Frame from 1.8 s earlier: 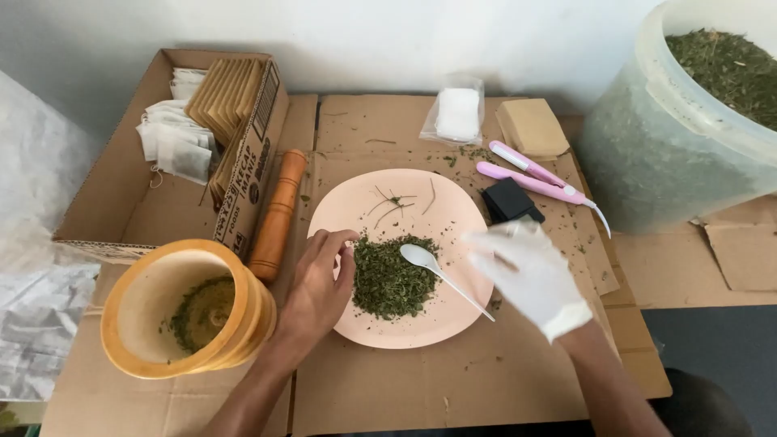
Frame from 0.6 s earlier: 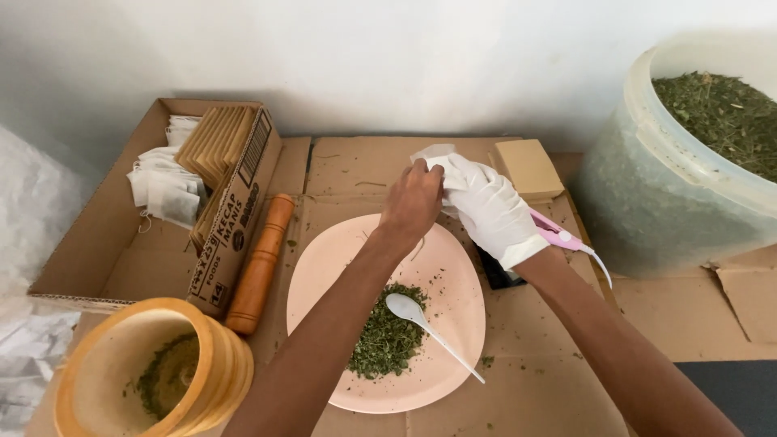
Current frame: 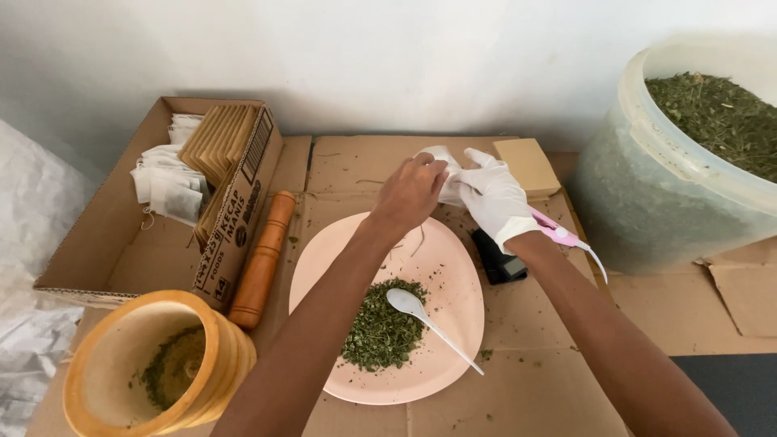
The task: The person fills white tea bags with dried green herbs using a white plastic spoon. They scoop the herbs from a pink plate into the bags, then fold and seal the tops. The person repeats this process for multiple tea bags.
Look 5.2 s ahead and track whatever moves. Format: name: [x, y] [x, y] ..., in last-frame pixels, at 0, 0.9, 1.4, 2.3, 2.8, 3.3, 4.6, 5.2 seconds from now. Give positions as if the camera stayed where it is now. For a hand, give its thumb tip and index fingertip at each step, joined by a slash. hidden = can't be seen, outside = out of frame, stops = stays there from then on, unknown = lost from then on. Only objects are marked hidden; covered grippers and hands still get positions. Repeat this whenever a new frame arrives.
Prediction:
white tea bag: hidden hidden hidden [389, 303] [377, 315] [392, 312] [399, 329] [395, 337]
left hand: [440, 176]/[446, 169] [446, 181]/[449, 180] [447, 188]/[450, 183] [373, 300]/[374, 302] [376, 320]/[366, 290] [397, 333]/[394, 315] [403, 337]/[400, 324] [413, 386]/[394, 299]
right hand: [462, 188]/[449, 175] [454, 197]/[448, 184] [456, 196]/[459, 182] [420, 290]/[419, 295] [414, 310]/[408, 301] [406, 312]/[392, 317] [403, 331]/[386, 316] [402, 327]/[412, 332]

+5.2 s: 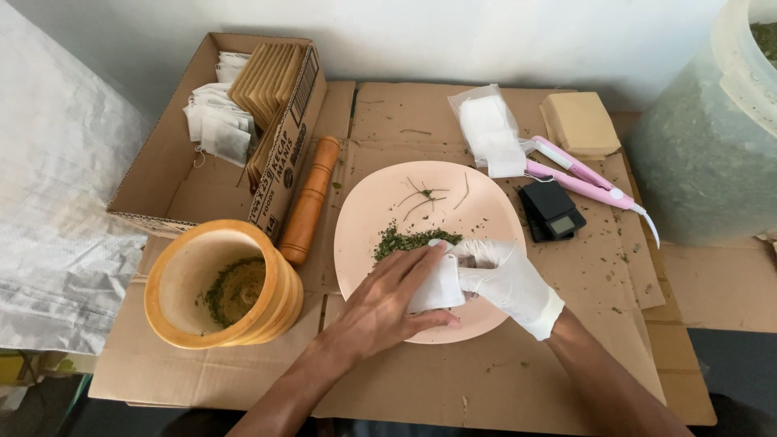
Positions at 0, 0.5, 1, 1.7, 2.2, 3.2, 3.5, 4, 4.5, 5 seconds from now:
white plastic spoon: [482, 282] [482, 282] [465, 219] [513, 185] [504, 210] [476, 232] [472, 233] [470, 239] [477, 242] [452, 265]
white tea bag: [439, 280] [401, 254] [381, 245] [389, 249] [388, 249] [405, 260] [403, 258] [413, 263] [427, 274] [420, 269]
left hand: [456, 326]/[441, 244] [418, 274]/[405, 224] [396, 253]/[384, 218] [404, 261]/[383, 219] [405, 267]/[386, 226] [422, 284]/[404, 230] [420, 279]/[400, 230] [431, 286]/[412, 235] [444, 301]/[426, 247] [443, 293]/[420, 244]
right hand: [446, 272]/[456, 278] [491, 281]/[494, 273] [507, 250]/[488, 241] [557, 189]/[542, 169] [540, 213]/[531, 199] [518, 223]/[499, 221] [519, 224]/[497, 221] [510, 230]/[492, 228] [502, 235]/[491, 246] [463, 278]/[461, 253]

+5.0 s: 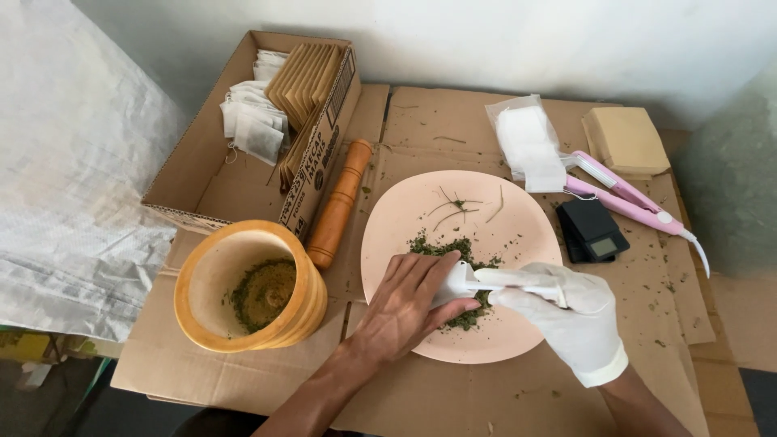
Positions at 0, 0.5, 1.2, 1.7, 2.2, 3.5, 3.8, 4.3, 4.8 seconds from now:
white plastic spoon: [498, 285] [504, 258] [517, 233] [510, 250] [528, 240] [510, 264] [509, 270] [509, 271] [553, 242]
white tea bag: [453, 283] [448, 272] [424, 256] [424, 258] [436, 262] [454, 277] [451, 268] [450, 266] [430, 251]
left hand: [475, 309]/[454, 257] [456, 292]/[447, 239] [433, 278]/[418, 231] [429, 279]/[420, 235] [445, 284]/[435, 239] [460, 297]/[458, 252] [463, 290]/[451, 245] [458, 286]/[447, 244] [435, 270]/[427, 229]
right hand: [499, 296]/[499, 270] [535, 256]/[524, 268] [533, 219]/[539, 223] [538, 232]/[535, 233] [572, 223]/[551, 222] [526, 263]/[522, 250] [539, 282]/[540, 277] [538, 279]/[531, 274] [603, 230]/[580, 216]

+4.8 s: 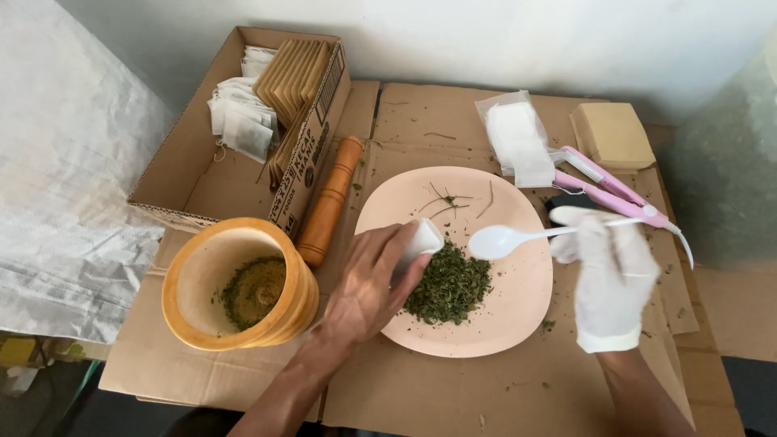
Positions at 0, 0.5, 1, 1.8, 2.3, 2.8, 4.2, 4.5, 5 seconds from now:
white plastic spoon: [540, 234] [500, 251] [509, 252] [517, 248] [507, 253] [531, 237] [510, 248] [500, 261] [498, 267]
white tea bag: [420, 245] [403, 241] [412, 250] [417, 251] [418, 255] [435, 261] [445, 271] stops
left hand: [425, 265]/[416, 224] [409, 250]/[400, 224] [419, 261]/[409, 230] [421, 264]/[414, 235] [424, 268]/[417, 236] [435, 280]/[433, 244] [440, 290]/[444, 249] stops
right hand: [589, 221]/[567, 208] [520, 233]/[508, 231] [517, 238]/[515, 238] [545, 222]/[532, 226] [528, 228]/[512, 233] [578, 210]/[556, 210] [533, 235]/[515, 234] [512, 252]/[504, 252] [533, 267]/[520, 261]

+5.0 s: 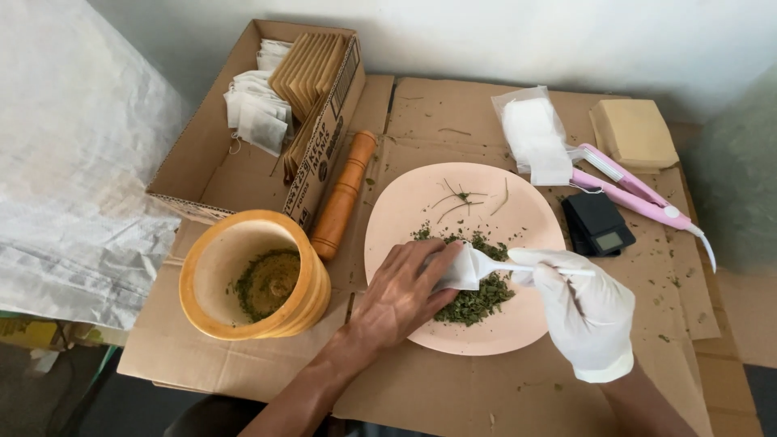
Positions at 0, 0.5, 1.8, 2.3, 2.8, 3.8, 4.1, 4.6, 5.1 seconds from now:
white plastic spoon: [516, 267] [555, 228] [552, 232] [527, 243] [517, 252] [508, 262] [529, 257] [524, 259] [518, 259]
white tea bag: [456, 269] [444, 258] [455, 262] [457, 266] [454, 263] [457, 266] [458, 265] [450, 260] [446, 254]
left hand: [456, 288]/[457, 245] [444, 275]/[441, 233] [463, 285]/[455, 240] [463, 285]/[456, 242] [459, 283]/[457, 242] [449, 287]/[462, 247] [451, 286]/[460, 245] [454, 277]/[450, 234] [451, 274]/[443, 231]
right hand: [553, 268]/[539, 262] [594, 217]/[571, 207] [597, 217]/[572, 213] [560, 238]/[536, 227] [531, 250]/[520, 240] [529, 262]/[511, 250] [550, 250]/[529, 239] [557, 273]/[547, 255] [556, 272]/[543, 255]

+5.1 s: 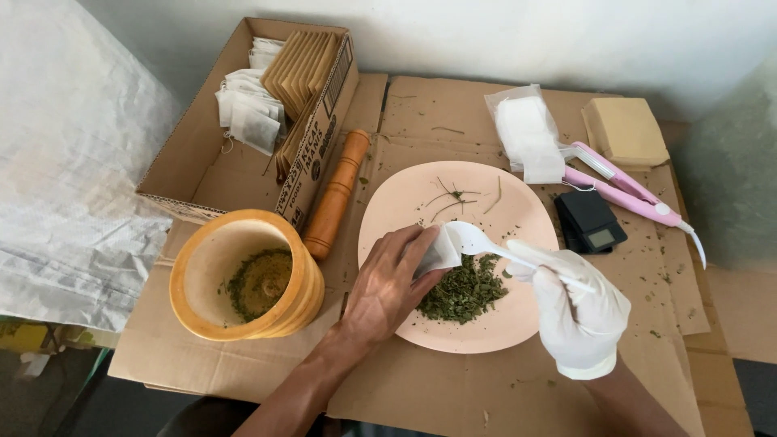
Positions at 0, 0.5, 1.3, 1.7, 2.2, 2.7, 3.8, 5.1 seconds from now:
white plastic spoon: [510, 255] [548, 233] [539, 239] [554, 228] [545, 234] [521, 256] [528, 261] [561, 295]
white tea bag: [439, 251] [427, 243] [429, 247] [443, 260] [445, 263] [446, 266] [415, 241] [438, 258]
left hand: [444, 271]/[436, 228] [429, 264]/[421, 218] [440, 270]/[428, 226] [453, 282]/[441, 236] [453, 285]/[443, 238] [451, 286]/[448, 243] [444, 252]/[415, 214] [422, 233]/[449, 212]
right hand: [548, 267]/[535, 251] [584, 219]/[553, 216] [572, 219]/[544, 220] [601, 212]/[569, 206] [591, 219]/[560, 214] [548, 254]/[530, 251] [557, 261]/[555, 248] [431, 274]/[439, 273]

